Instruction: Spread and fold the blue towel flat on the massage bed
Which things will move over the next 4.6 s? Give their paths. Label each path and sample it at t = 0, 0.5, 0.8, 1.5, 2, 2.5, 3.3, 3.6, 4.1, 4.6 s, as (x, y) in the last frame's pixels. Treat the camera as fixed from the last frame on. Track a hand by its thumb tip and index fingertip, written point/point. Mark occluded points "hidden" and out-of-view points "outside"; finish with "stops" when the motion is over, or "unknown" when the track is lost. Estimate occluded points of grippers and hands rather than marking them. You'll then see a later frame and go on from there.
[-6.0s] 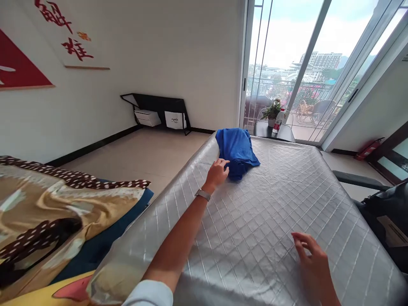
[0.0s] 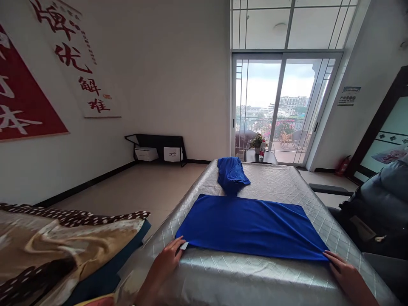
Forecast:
left hand: (181, 248)/(187, 242) (178, 254)/(185, 245) (200, 220)/(206, 214) (210, 202)/(208, 196) (210, 203)/(208, 196) (217, 202)/(216, 198) (251, 208)/(252, 202) stops
right hand: (329, 263)/(321, 257) (333, 268)/(325, 259) (283, 235)/(278, 227) (229, 207)/(231, 200) (278, 211)/(279, 204) (289, 210)/(290, 204) (252, 209)/(252, 201) stops

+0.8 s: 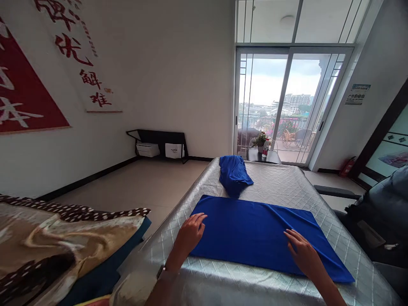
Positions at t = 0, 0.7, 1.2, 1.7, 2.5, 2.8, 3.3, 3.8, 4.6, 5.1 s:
left hand: (201, 224)/(207, 217) (212, 204)/(210, 197) (211, 204)/(209, 197) (219, 203)/(218, 199) (255, 211)/(256, 204) (255, 210)/(256, 203) (254, 210)/(255, 202) (255, 210)/(255, 203) (233, 208)/(231, 200) (209, 203)/(205, 196)
right hand: (290, 243)/(284, 234) (232, 209)/(234, 202) (283, 215)/(284, 208) (295, 215)/(296, 208) (256, 212)/(256, 204) (256, 212)/(256, 204) (255, 212)/(256, 204) (255, 211)/(256, 204) (271, 214)/(273, 206) (299, 219)/(302, 215)

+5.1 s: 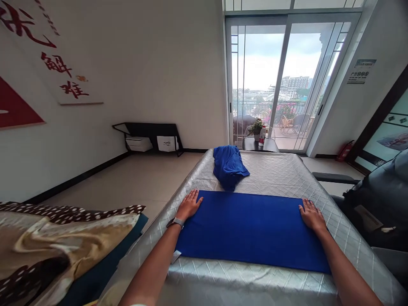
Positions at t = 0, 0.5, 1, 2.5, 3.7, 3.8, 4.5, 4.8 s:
left hand: (202, 199)/(197, 192) (234, 201)/(233, 194) (244, 204)/(241, 195) (254, 208)/(253, 199) (211, 198)/(207, 191) (235, 208)/(232, 197) (219, 221)/(215, 210) (186, 227)/(180, 214)
right hand: (298, 211)/(301, 206) (266, 206)/(267, 197) (250, 206)/(251, 197) (254, 208)/(253, 199) (284, 211)/(288, 201) (267, 211)/(269, 201) (278, 223)/(281, 213) (303, 233)/(306, 221)

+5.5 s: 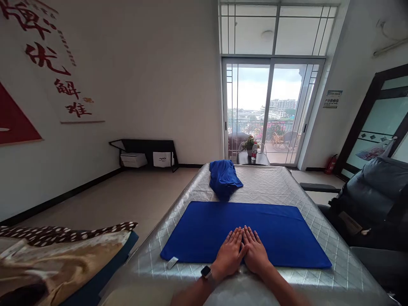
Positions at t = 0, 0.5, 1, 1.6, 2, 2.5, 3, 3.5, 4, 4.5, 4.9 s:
left hand: (245, 246)/(244, 229) (193, 248)/(196, 235) (175, 255)/(183, 243) (231, 237)/(233, 223) (245, 234)/(243, 221) (188, 234)/(185, 222) (182, 231)/(180, 221) (247, 226)/(245, 215) (229, 226)/(226, 214) (189, 228)/(183, 219) (207, 217)/(203, 209)
right hand: (242, 243)/(242, 229) (291, 248)/(291, 234) (311, 252)/(310, 239) (262, 233)/(262, 222) (245, 232)/(248, 222) (299, 237)/(301, 227) (302, 236)/(303, 227) (245, 223)/(245, 214) (261, 223)/(265, 214) (295, 231)/(298, 224) (281, 219)/(282, 213)

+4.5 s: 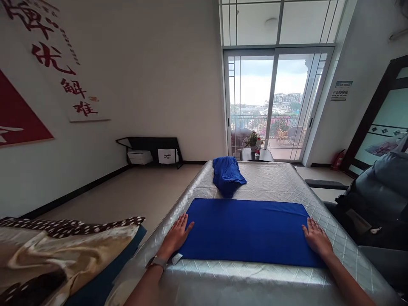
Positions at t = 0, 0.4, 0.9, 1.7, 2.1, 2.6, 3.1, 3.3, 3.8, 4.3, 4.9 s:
left hand: (193, 225)/(187, 215) (210, 214)/(207, 206) (247, 207)/(245, 200) (205, 205)/(202, 198) (200, 203)/(197, 198) (237, 202)/(237, 196) (245, 208)/(245, 200) (226, 206)/(225, 199) (202, 204)/(198, 198) (209, 204)/(208, 196) (248, 217)/(245, 207)
right hand: (301, 229)/(303, 222) (286, 217)/(286, 210) (246, 208)/(247, 201) (295, 210)/(298, 204) (295, 209)/(298, 203) (253, 205)/(254, 198) (250, 210)/(250, 202) (270, 208)/(272, 201) (295, 209)/(299, 204) (281, 210)/(282, 201) (248, 216)/(249, 206)

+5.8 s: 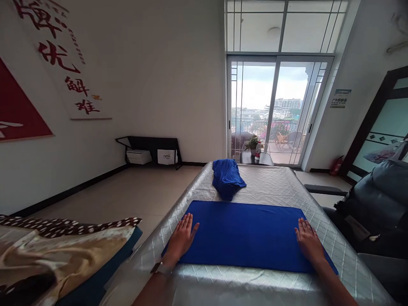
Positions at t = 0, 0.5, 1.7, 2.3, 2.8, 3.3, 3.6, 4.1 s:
left hand: (200, 226)/(194, 215) (247, 244)/(245, 227) (193, 238)/(188, 225) (250, 239)/(248, 225) (189, 236)/(191, 225) (183, 234)/(178, 222) (234, 226)/(232, 216) (247, 223)/(244, 213)
right hand: (295, 231)/(298, 221) (250, 242)/(253, 229) (310, 251)/(312, 239) (248, 236)/(249, 223) (295, 243)/(296, 231) (309, 242)/(310, 233) (265, 224)/(265, 215) (249, 222)/(250, 213)

